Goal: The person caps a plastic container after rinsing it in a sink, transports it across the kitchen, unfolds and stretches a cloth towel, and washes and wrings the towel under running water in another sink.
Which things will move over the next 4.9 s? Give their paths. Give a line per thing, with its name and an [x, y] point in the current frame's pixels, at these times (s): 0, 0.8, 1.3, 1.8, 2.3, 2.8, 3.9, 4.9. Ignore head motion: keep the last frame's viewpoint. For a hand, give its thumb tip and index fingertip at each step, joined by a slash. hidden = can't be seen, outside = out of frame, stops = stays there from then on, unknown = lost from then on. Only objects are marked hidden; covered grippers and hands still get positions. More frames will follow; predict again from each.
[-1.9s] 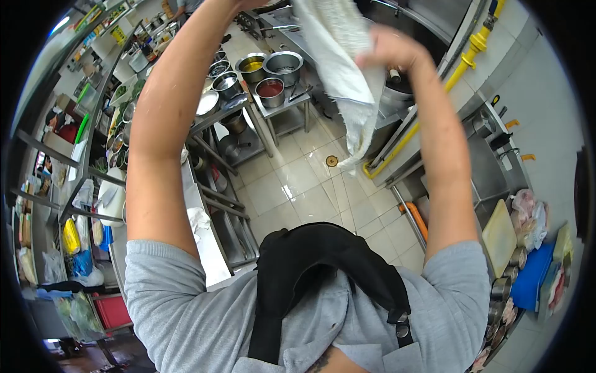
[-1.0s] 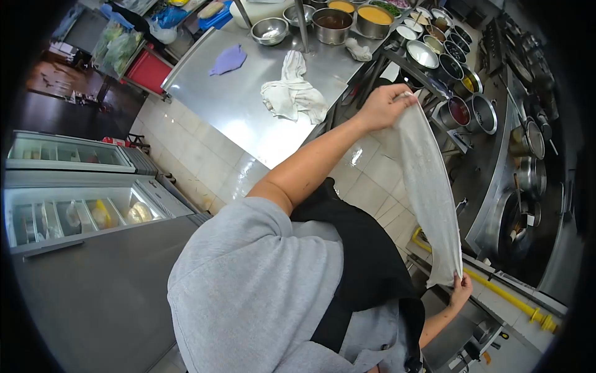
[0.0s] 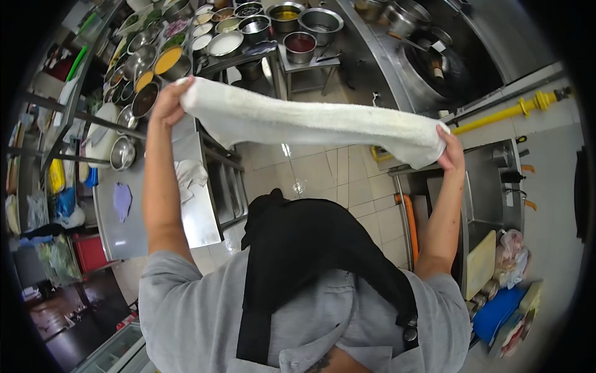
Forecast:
long white towel: [315, 124] [287, 130] [201, 92] [270, 75] [246, 99] [164, 166] [241, 103] [245, 91]
left hand: [191, 79]/[198, 82] [212, 68]/[211, 74] [249, 41]/[243, 39] [263, 5]/[239, 8] outside/[197, 13] [198, 56]/[195, 48] [79, 40]/[87, 38] [102, 56]/[109, 57]
right hand: [439, 126]/[430, 122] [481, 104]/[480, 93] [340, 106]/[336, 88] [278, 19]/[277, 17] [337, 155]/[340, 153] [288, 135]/[285, 99] [412, 131]/[416, 129] [377, 68]/[369, 68]

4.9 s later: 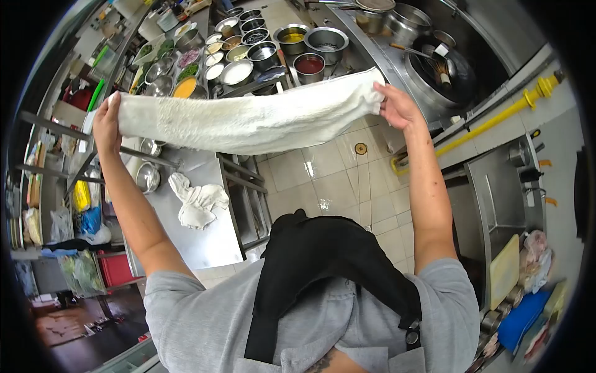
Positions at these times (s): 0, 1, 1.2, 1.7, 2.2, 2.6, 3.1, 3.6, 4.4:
long white towel: [251, 123] [320, 109] [339, 64] [351, 22] [343, 103] [342, 103] [359, 92] [373, 89] [388, 74]
left hand: [118, 95]/[125, 95] [184, 108]/[184, 103] [170, 68]/[171, 66] [186, 12]/[183, 13] [221, 88]/[219, 86] [214, 72]/[215, 69] [297, 24]/[300, 27] [335, 31]/[328, 35] [367, 29]/[361, 30]
right hand: [375, 86]/[368, 86] [483, 80]/[479, 77] [505, 64]/[499, 58] [502, 39]/[501, 38] [467, 135]/[464, 125] [486, 160]/[483, 155] [437, 163]/[439, 163] [433, 147]/[428, 150] [430, 121]/[429, 128]

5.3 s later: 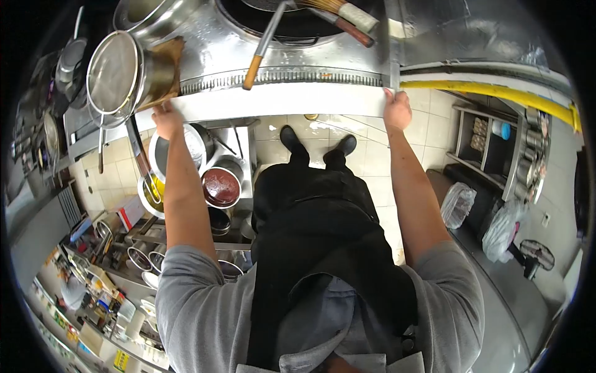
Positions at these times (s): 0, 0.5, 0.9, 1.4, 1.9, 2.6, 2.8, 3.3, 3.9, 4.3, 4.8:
long white towel: [279, 99] [275, 98] [260, 102] [272, 99] [289, 108] stops
small white towel: [358, 309] [358, 309] [358, 309] [358, 309] [358, 309] [358, 309] [358, 309] [359, 312] [405, 352] outside [408, 335]
left hand: [168, 98]/[159, 106] [167, 100]/[155, 107] [225, 98]/[210, 83] [207, 99]/[187, 86] [237, 102]/[224, 83] [342, 258]/[332, 257] [349, 303]/[345, 308] [360, 321]/[357, 323] [404, 362]/[400, 364] outside [392, 360]/[385, 352]
right hand: [385, 90]/[396, 98] [387, 89]/[398, 94] [354, 100]/[359, 82] unknown

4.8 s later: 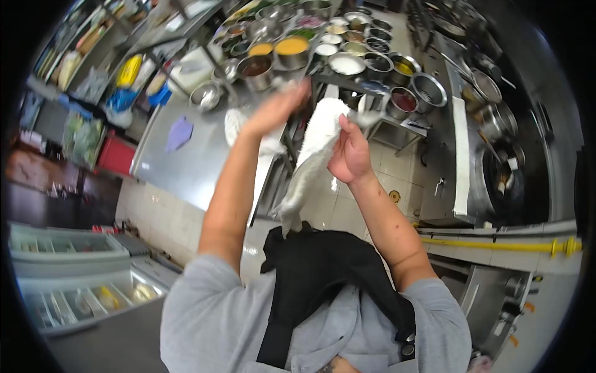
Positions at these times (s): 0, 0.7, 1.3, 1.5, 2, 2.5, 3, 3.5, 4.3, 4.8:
small white towel: [315, 154] [429, 191] [437, 193] [438, 191] [450, 180] [511, 211] [509, 312] [501, 361] [483, 349] [485, 341]
left hand: [308, 89]/[320, 96] [421, 182]/[422, 183] [420, 183]/[417, 169] [401, 165]/[406, 156] [432, 116]/[437, 113] [527, 142]/[532, 138] [552, 268]/[557, 258] unknown
right hand: [345, 117]/[325, 106] [458, 171]/[446, 179] [466, 181]/[461, 171] [486, 168]/[478, 163] [511, 180]/[509, 177] [551, 260]/[554, 255] [526, 350]/[529, 346] unknown

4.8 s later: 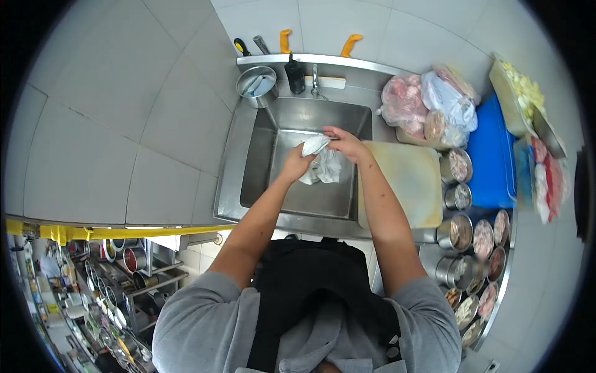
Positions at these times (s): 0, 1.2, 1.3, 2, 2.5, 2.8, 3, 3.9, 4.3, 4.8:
small white towel: [319, 159] [304, 121] [307, 123] [305, 123] [309, 117] [308, 122] [308, 125] [306, 139] [304, 127] [298, 128]
left hand: [319, 157]/[316, 146] [300, 116]/[312, 117] [304, 119]/[314, 120] [302, 113]/[304, 116] [303, 102]/[306, 109] [316, 130]/[311, 129] [318, 162]/[316, 159] [318, 163]/[323, 155] [299, 127]/[292, 123] [293, 131]/[291, 125]
right hand: [328, 141]/[322, 127] [304, 119]/[301, 108] [308, 119]/[305, 108] [309, 120]/[311, 123] [313, 109]/[308, 112] [301, 128]/[295, 133] [295, 153]/[294, 161] [300, 135]/[303, 148] [317, 113]/[309, 121] [306, 115]/[306, 115]

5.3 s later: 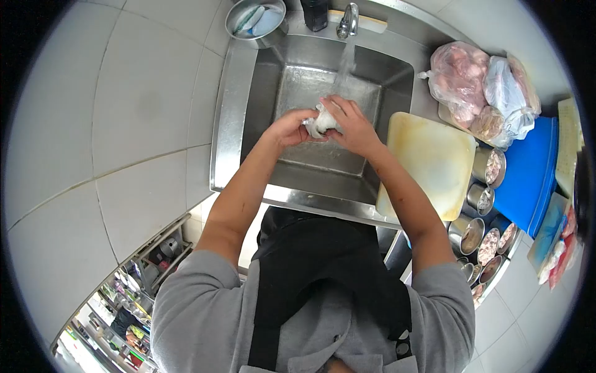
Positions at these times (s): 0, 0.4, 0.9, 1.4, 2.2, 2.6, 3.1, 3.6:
small white towel: [321, 122] [340, 129] [350, 123] [329, 150] [341, 148] [341, 137] [372, 151] [358, 128]
left hand: [313, 108]/[323, 111] [336, 142]/[342, 121] [343, 127]/[346, 117] [347, 156]/[341, 150] [338, 145]/[342, 137] [344, 155]/[338, 153] [368, 188]/[361, 185] [361, 150]/[357, 132]
right hand: [337, 129]/[324, 100] [351, 135]/[348, 121] [350, 145]/[350, 121] [352, 139]/[352, 128] [335, 161]/[341, 157] [353, 155]/[347, 118] [363, 152]/[362, 165] [347, 101]/[353, 124]

